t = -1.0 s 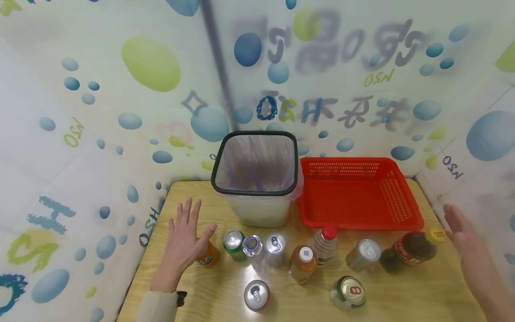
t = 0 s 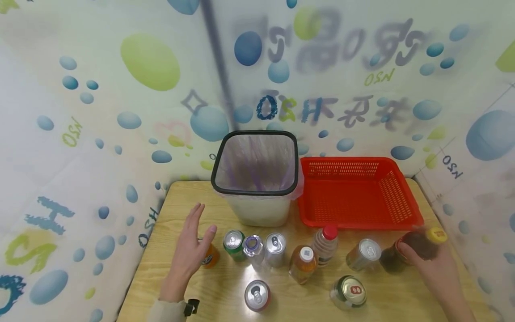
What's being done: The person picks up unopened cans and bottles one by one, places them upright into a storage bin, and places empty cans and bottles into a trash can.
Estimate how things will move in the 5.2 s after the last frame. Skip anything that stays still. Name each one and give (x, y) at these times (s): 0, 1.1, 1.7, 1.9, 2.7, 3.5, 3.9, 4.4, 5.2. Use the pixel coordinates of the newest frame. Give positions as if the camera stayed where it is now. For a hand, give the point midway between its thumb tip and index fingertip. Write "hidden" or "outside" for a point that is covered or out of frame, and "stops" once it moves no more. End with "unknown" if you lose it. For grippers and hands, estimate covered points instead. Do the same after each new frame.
cola bottle with yellow cap: (411, 249) (426, 194) (383, 170) stops
white trash can with black rim: (257, 177) (257, 177) (257, 177) (257, 177) (257, 177) (255, 178) (233, 178) stops
left hand: (205, 214) (212, 219) (220, 224) (230, 223) (233, 190) (214, 152) (193, 153) (235, 149) (310, 203)
right hand: (404, 236) (422, 179) (383, 155) (379, 158) (388, 161) (434, 183) (429, 188) (427, 191) (409, 197)

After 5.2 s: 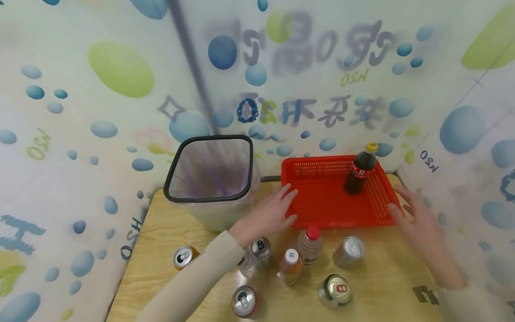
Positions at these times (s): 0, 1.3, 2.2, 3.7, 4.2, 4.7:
water bottle with red cap: (309, 245) (323, 244) (322, 240) (371, 187) (371, 186) (370, 191)
left hand: (294, 205) (329, 235) (268, 227) (252, 225) (252, 227) (251, 229)
right hand: (389, 194) (366, 206) (314, 235) (375, 176) (370, 174) (366, 179)

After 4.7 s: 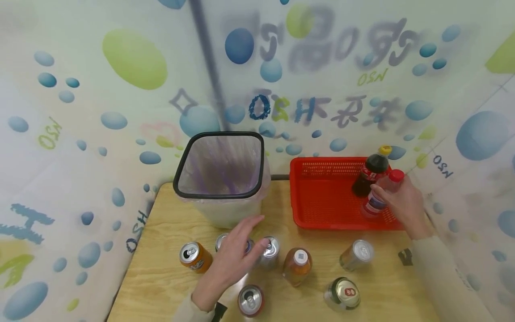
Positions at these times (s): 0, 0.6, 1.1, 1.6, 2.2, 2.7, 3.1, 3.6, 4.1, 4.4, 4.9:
orange soda can: (196, 257) (196, 257) (196, 257) (196, 257) (196, 257) (194, 257) (193, 256) (187, 259) (180, 250) (175, 236) (200, 173)
left hand: (261, 228) (240, 225) (218, 226) (204, 235) (179, 242) (186, 248) (190, 249) (183, 249) (176, 242) (175, 224) (200, 163)
right hand: (378, 182) (377, 180) (390, 184) (417, 195) (434, 204) (427, 208) (430, 210) (432, 210) (429, 213) (424, 213) (417, 216)

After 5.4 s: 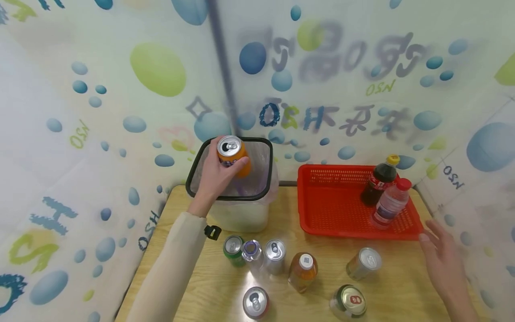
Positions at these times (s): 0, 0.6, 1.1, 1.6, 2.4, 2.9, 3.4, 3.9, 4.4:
orange soda can: (234, 156) (241, 165) (243, 194) hidden hidden hidden hidden hidden hidden
left hand: (233, 148) (239, 161) (237, 159) (222, 154) (195, 149) (203, 153) unknown
right hand: (423, 225) (412, 227) (408, 227) (403, 225) (401, 224) (399, 225) (384, 227) (342, 245) (274, 285)

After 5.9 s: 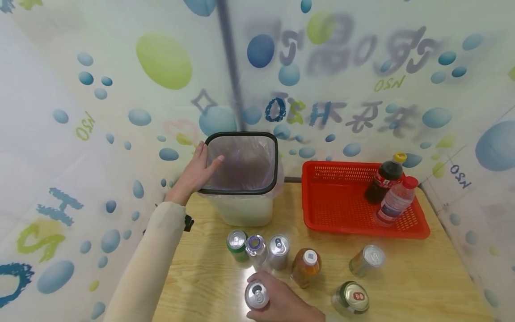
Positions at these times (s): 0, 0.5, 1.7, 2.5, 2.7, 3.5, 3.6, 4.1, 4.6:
red soda can: (257, 295) (259, 293) (310, 225) (252, 149) (249, 153) (256, 186) stops
right hand: (243, 299) (243, 295) (298, 223) (242, 140) (240, 146) (238, 151) (237, 151) (240, 148) (251, 169)

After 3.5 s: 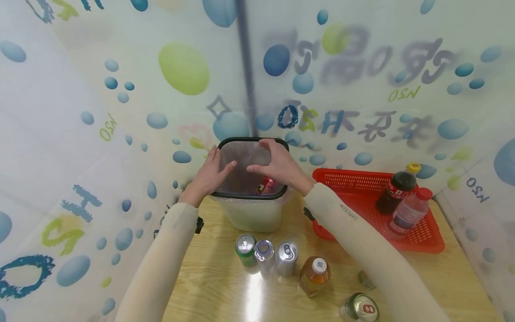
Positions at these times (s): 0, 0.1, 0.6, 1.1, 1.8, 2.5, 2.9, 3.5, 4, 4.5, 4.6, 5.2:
clear bottle with purple cap: (265, 256) (265, 256) (265, 256) (265, 256) (265, 256) (265, 256) (263, 255) (262, 257) (263, 256) (268, 251) (269, 248) (278, 214)
right hand: (250, 155) (250, 155) (253, 152) (264, 173) (267, 241) (251, 245) (252, 250) (253, 256) (254, 254) (260, 247) (262, 244) (278, 208)

